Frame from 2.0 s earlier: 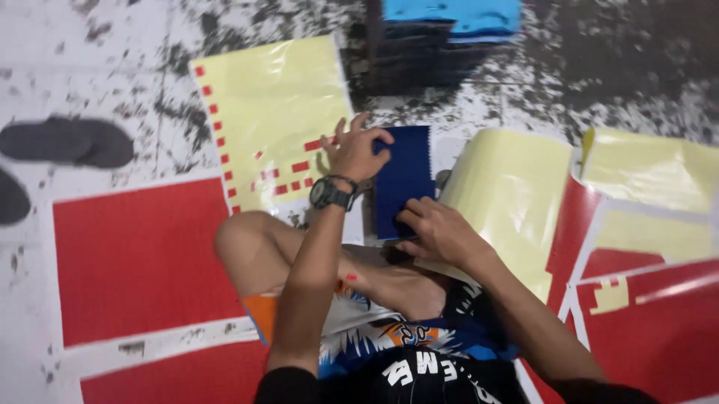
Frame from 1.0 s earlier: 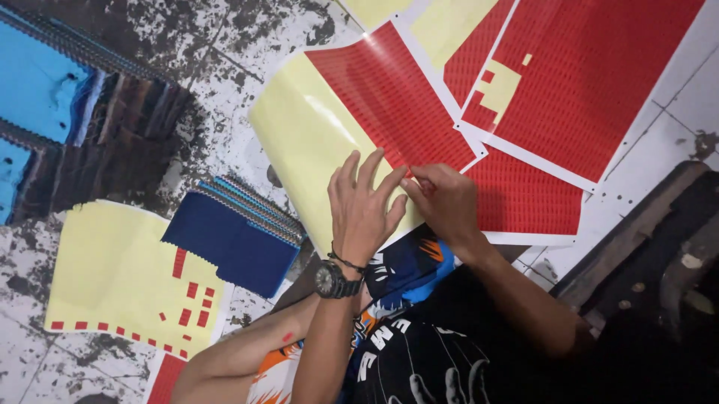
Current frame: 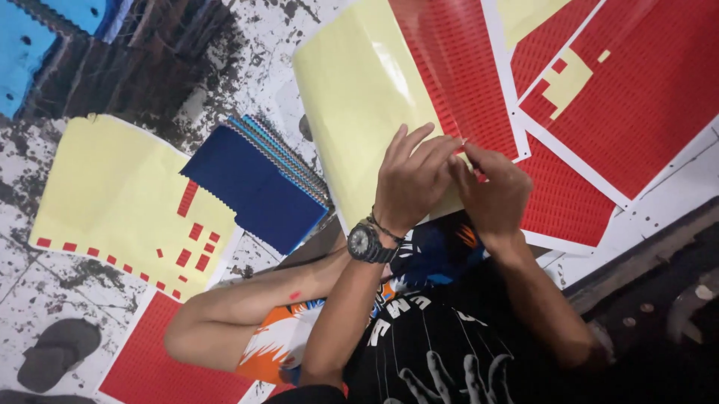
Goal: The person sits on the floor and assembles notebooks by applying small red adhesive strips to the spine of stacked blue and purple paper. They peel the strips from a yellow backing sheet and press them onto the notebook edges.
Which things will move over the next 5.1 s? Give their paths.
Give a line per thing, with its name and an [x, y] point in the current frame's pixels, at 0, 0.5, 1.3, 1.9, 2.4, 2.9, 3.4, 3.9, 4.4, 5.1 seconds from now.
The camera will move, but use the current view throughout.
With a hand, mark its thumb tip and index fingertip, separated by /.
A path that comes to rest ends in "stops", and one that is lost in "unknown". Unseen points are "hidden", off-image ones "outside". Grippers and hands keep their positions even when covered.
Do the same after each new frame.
half-peeled yellow and red sticker sheet: [407, 101] [411, 104] [411, 104] [419, 106] [426, 102] [422, 102] [425, 98] [417, 105] [410, 96] [410, 96]
small red sticker: hidden hidden hidden hidden hidden hidden hidden hidden [292, 122] [205, 239]
small red sticker: [462, 144] [464, 154] hidden hidden hidden hidden hidden hidden [309, 112] hidden
small red sticker: hidden hidden [462, 143] [436, 73] [427, 86] [417, 67] [384, 74] [355, 94] [325, 114] hidden
small red sticker: hidden hidden hidden [451, 140] [454, 131] hidden hidden hidden [337, 131] hidden
small red sticker: hidden hidden hidden hidden hidden [449, 133] [414, 155] [375, 179] [329, 207] hidden
small red sticker: hidden hidden hidden hidden hidden hidden hidden [445, 124] [338, 217] hidden
left hand: [453, 159]/[462, 139] [464, 159]/[434, 115] [458, 159]/[427, 96] [435, 147]/[438, 77] [463, 147]/[420, 91] [428, 135]/[420, 71] [418, 111]/[379, 75] [425, 134]/[399, 82] [294, 156]/[294, 129] [181, 246]/[205, 233]
right hand: [452, 159]/[463, 147] [465, 173]/[468, 153] [458, 157]/[468, 142] [444, 144]/[458, 138] [461, 163]/[461, 132] [444, 142]/[453, 136] [441, 141]/[460, 121] [441, 130]/[450, 126] [337, 222]/[341, 183] [219, 233]/[212, 233]

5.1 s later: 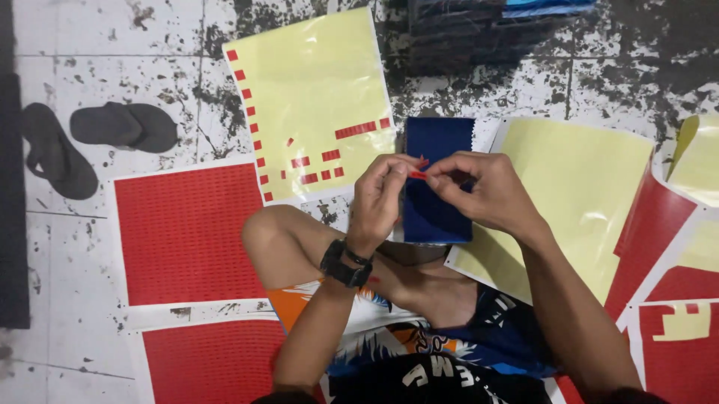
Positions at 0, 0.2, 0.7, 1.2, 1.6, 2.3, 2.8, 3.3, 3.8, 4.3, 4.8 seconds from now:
small red sticker: [417, 175] [419, 170] [416, 129] [418, 126] hidden hidden hidden hidden hidden hidden hidden
small red sticker: hidden hidden hidden hidden hidden [409, 145] [421, 128] [416, 124] [416, 124] hidden hidden
small red sticker: hidden hidden hidden hidden hidden [410, 126] hidden hidden hidden [396, 136] [425, 128]
left hand: [401, 163]/[417, 171] [401, 158]/[417, 164] [411, 146]/[412, 138] [410, 145]/[414, 128] [406, 147]/[413, 126] [397, 150]/[398, 110] [399, 136]/[402, 125] [404, 146]/[412, 137] [395, 141]/[403, 129] [383, 141]/[381, 114] [395, 139]/[397, 123]
right hand: [432, 181]/[427, 176] [431, 176]/[427, 172] [424, 132]/[422, 131] [424, 126]/[430, 127] [425, 128]/[425, 117] [421, 131]/[416, 123] [429, 130]/[428, 131] [424, 127]/[428, 127] [429, 124]/[433, 123] [425, 173]/[423, 159] [428, 135]/[428, 132]

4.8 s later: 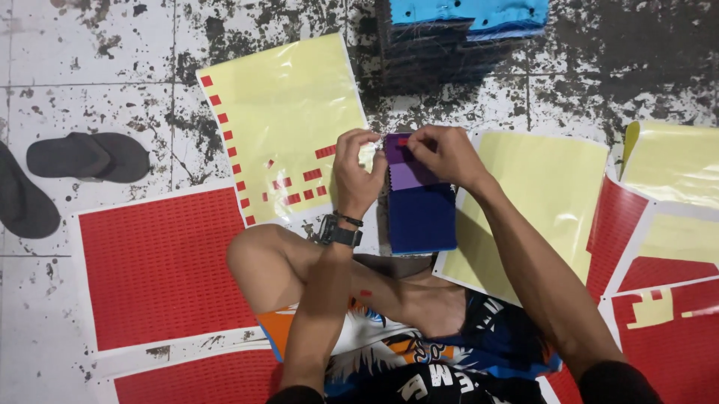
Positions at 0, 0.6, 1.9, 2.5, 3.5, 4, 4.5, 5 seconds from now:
small red sticker: hidden hidden hidden hidden hidden [386, 179] [399, 145] [399, 143]
left hand: [377, 153]/[377, 138] [388, 159]/[392, 148] [379, 159]/[377, 132] [389, 157]/[387, 151] [381, 155]/[382, 142] [379, 133]/[389, 121] [393, 157]/[380, 144] [390, 159]/[397, 145]
right hand: [408, 148]/[407, 146] [402, 144]/[403, 146] [403, 159]/[402, 153] [401, 144]/[403, 147] [413, 139]/[410, 143] [392, 181]/[389, 180] [406, 148]/[406, 147] [403, 143]/[408, 145]

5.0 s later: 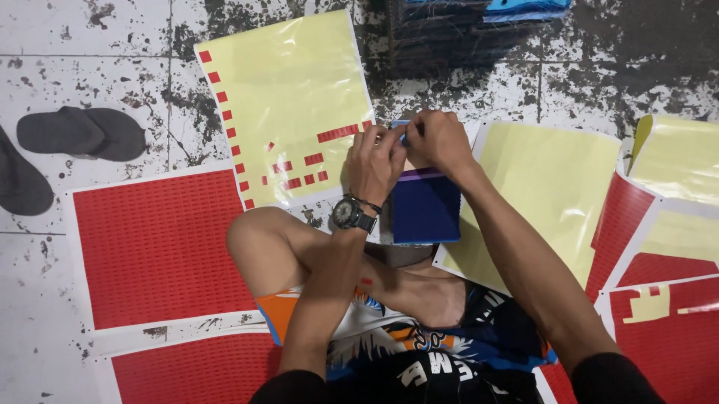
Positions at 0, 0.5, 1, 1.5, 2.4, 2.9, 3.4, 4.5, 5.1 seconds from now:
half-peeled yellow and red sticker sheet: [548, 213] [548, 213] [548, 213] [548, 213] [548, 213] [548, 213] [548, 213] [548, 213] [571, 230]
small red sticker: hidden hidden hidden [404, 153] [404, 128] hidden hidden hidden hidden
left hand: [395, 145]/[403, 130] [387, 137]/[389, 123] [369, 105]/[381, 98] [368, 103]/[382, 93] [396, 143]/[401, 129] [390, 128]/[391, 111] [389, 128]/[407, 130] [396, 147]/[408, 137] [580, 268]/[608, 239]
right hand: [409, 128]/[413, 131] [422, 125]/[423, 130] [415, 174]/[413, 160] [413, 155]/[409, 155] [406, 131]/[423, 133] [427, 126]/[424, 128] [436, 177]/[415, 149] [426, 243]/[420, 218] [586, 253]/[584, 250]

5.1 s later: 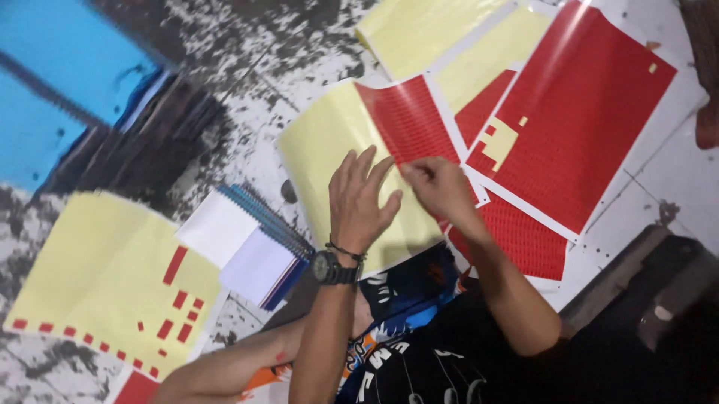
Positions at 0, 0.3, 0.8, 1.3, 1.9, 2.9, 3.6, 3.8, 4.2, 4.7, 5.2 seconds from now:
half-peeled yellow and red sticker sheet: [376, 168] [385, 167] [391, 162] [388, 163] [387, 162] [388, 164] [388, 162] [388, 162] [388, 162] [382, 167] [377, 165]
small red sticker: hidden hidden hidden [398, 165] hidden hidden [371, 140] hidden hidden hidden hidden
small red sticker: hidden hidden hidden hidden [396, 169] [387, 129] [356, 130] [352, 132] [345, 126] hidden hidden
left hand: [399, 195]/[392, 158] [407, 203]/[399, 169] [410, 179]/[402, 171] [389, 182]/[397, 155] [389, 183]/[390, 147] [389, 178]/[386, 127] [396, 168]/[351, 131] [385, 172]/[348, 127] [391, 170]/[354, 127] [380, 164]/[354, 107] [381, 148]/[344, 112]
right hand: [404, 172]/[407, 166] [401, 186]/[406, 176] [414, 186]/[408, 166] [393, 180]/[399, 170] [393, 177]/[399, 170] [387, 174]/[402, 160] [400, 187]/[400, 166] [391, 170]/[399, 160] [391, 164]/[398, 155] [387, 165]/[394, 158] [390, 154]/[396, 152]

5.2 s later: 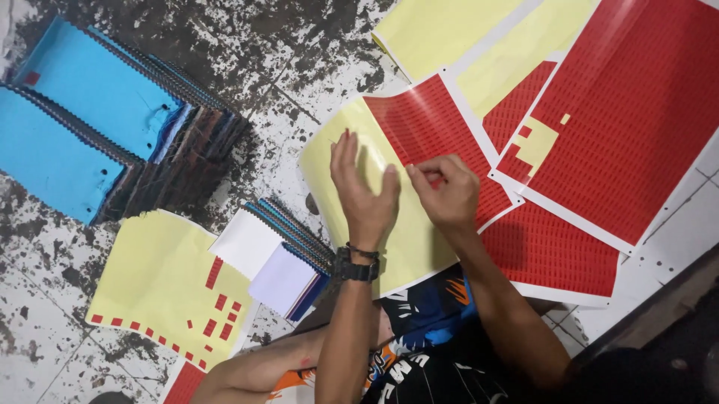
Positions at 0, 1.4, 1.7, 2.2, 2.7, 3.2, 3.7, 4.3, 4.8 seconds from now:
small red sticker: hidden [296, 169] [268, 215] [220, 293] [236, 230] [231, 242] [228, 244] [224, 246] hidden
small red sticker: hidden [307, 161] [266, 210] [206, 285] hidden hidden hidden hidden [218, 268]
small red sticker: hidden [341, 174] [279, 223] hidden hidden hidden hidden hidden hidden
small red sticker: hidden [336, 227] [296, 271] [243, 329] hidden hidden hidden hidden hidden
left hand: [397, 167]/[357, 133] [301, 188]/[297, 170] [259, 236]/[270, 221] [195, 306]/[224, 288] [216, 285]/[213, 278] [228, 267]/[225, 257] [227, 267]/[222, 254] [214, 281]/[202, 269] [216, 278]/[190, 263]
right hand: [410, 169]/[416, 167] [346, 240]/[350, 233] [312, 225]/[313, 214] [230, 285]/[224, 285] [244, 230]/[243, 227] [237, 237]/[236, 238] [240, 236]/[247, 231] [229, 236]/[229, 238] [228, 260]/[225, 256]

